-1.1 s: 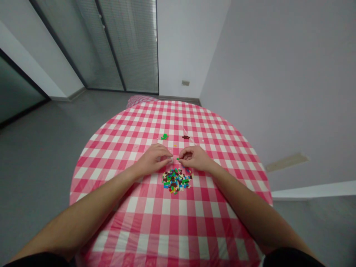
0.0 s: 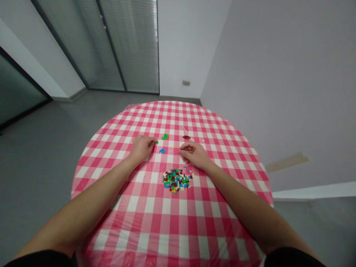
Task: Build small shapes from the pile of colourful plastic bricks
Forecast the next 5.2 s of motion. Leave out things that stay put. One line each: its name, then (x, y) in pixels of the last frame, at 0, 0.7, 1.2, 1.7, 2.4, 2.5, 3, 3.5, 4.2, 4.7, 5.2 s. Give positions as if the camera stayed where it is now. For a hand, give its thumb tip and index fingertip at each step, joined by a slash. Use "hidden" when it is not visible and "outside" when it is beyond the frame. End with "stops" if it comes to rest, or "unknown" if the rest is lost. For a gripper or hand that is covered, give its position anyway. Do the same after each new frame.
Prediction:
small brown brick: hidden (181, 170) (191, 143) (189, 145) (187, 139) (188, 138) (188, 138) (188, 138) hidden hidden hidden
small blue brick: (185, 167) (185, 167) (185, 167) (185, 167) (185, 167) (185, 167) (182, 162) (175, 156) (160, 144) (159, 148) (162, 149)
left hand: (154, 142)/(157, 141) (155, 147)/(161, 139) (156, 147)/(162, 140) (156, 148)/(163, 143) (156, 149)/(162, 144) (156, 149)/(162, 144) (160, 147)/(163, 147) (175, 158)/(176, 157) (159, 146)/(160, 144) (156, 150)/(160, 148) (158, 151)/(163, 150)
right hand: (179, 152)/(181, 150) (186, 171)/(182, 173) (192, 144)/(191, 145) (192, 147)/(189, 146) (191, 145)/(186, 141) (188, 149)/(184, 148) (183, 161)/(181, 163) (176, 159)/(180, 154) (191, 169)/(188, 170) stops

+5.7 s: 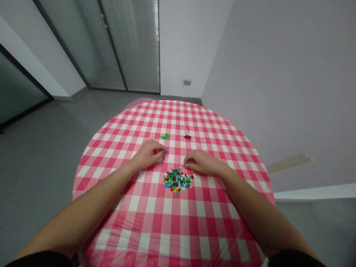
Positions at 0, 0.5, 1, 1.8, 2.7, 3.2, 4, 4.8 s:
small blue brick: (185, 165) (176, 159) (166, 153) (160, 155) hidden hidden hidden hidden
left hand: (163, 151)/(167, 152) (176, 161)/(177, 163) (165, 154)/(166, 155) (156, 155)/(159, 157) (167, 161)/(171, 162) (167, 161)/(171, 163) (171, 163)/(172, 164) (169, 154)/(171, 154)
right hand: (187, 165)/(185, 167) (177, 161)/(176, 161) (187, 154)/(185, 156) (191, 163)/(187, 165) (182, 153)/(180, 153) (182, 153)/(180, 153) (183, 155)/(181, 155) (179, 155)/(176, 154)

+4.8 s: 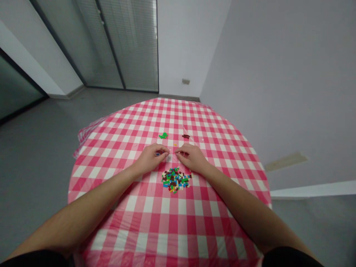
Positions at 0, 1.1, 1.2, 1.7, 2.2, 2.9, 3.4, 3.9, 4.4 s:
small cream brick: (176, 154) (197, 145) (200, 145) (199, 145) (199, 145) hidden hidden hidden hidden
small cream brick: hidden (190, 171) (190, 171) (190, 171) (189, 171) (201, 145) stops
right hand: (177, 154)/(174, 153) (198, 145)/(197, 146) (201, 146)/(200, 146) (200, 146)/(199, 146) (193, 172)/(188, 173) (204, 147)/(201, 147) (200, 146)/(197, 143) (199, 147)/(197, 145) (196, 177)/(194, 175)

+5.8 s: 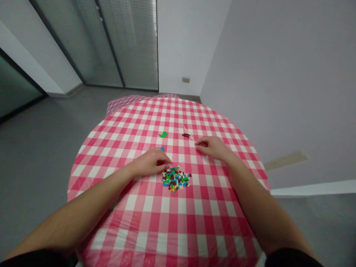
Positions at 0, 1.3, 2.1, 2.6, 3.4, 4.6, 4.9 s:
small white brick: hidden (179, 159) (204, 139) (204, 137) (202, 137) stops
left hand: (170, 166)/(171, 167) (170, 174)/(172, 175) stops
right hand: (197, 148)/(194, 147) (184, 160)/(179, 160) (206, 140)/(205, 138) (206, 138)/(204, 136) (204, 138)/(201, 137) (191, 175)/(185, 175) (187, 175)/(183, 176)

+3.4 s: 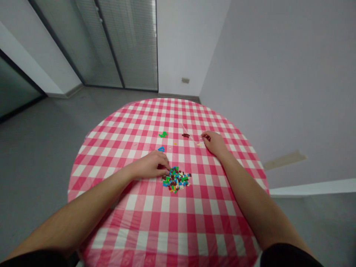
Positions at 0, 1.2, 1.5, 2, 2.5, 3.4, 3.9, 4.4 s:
small cream brick: hidden hidden hidden (185, 174) (199, 150) (200, 145) stops
right hand: (204, 138)/(201, 137) (191, 174)/(185, 175) (187, 175)/(183, 175) (190, 174)/(186, 177) (201, 150)/(201, 154) (202, 146)/(205, 146) (197, 157)/(198, 157) (193, 174)/(189, 175)

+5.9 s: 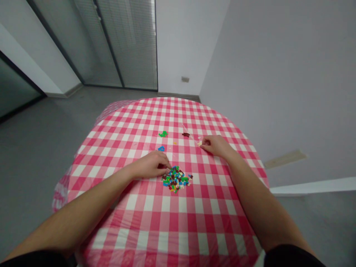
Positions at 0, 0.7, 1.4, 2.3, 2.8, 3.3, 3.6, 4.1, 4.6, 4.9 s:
small cream brick: hidden (190, 180) (204, 146) (202, 146) (202, 146) (200, 145) (200, 145) hidden hidden hidden
small cream brick: hidden hidden hidden hidden hidden (189, 184) (187, 183) (196, 155) (197, 155) (199, 151)
right hand: (201, 146)/(204, 147) (194, 181)/(188, 182) (209, 149)/(205, 151) (205, 147)/(206, 149) (203, 146)/(205, 150) (193, 186)/(191, 185) (194, 181)/(193, 185) (200, 156)/(198, 160) (202, 156)/(198, 157) (203, 154)/(202, 157)

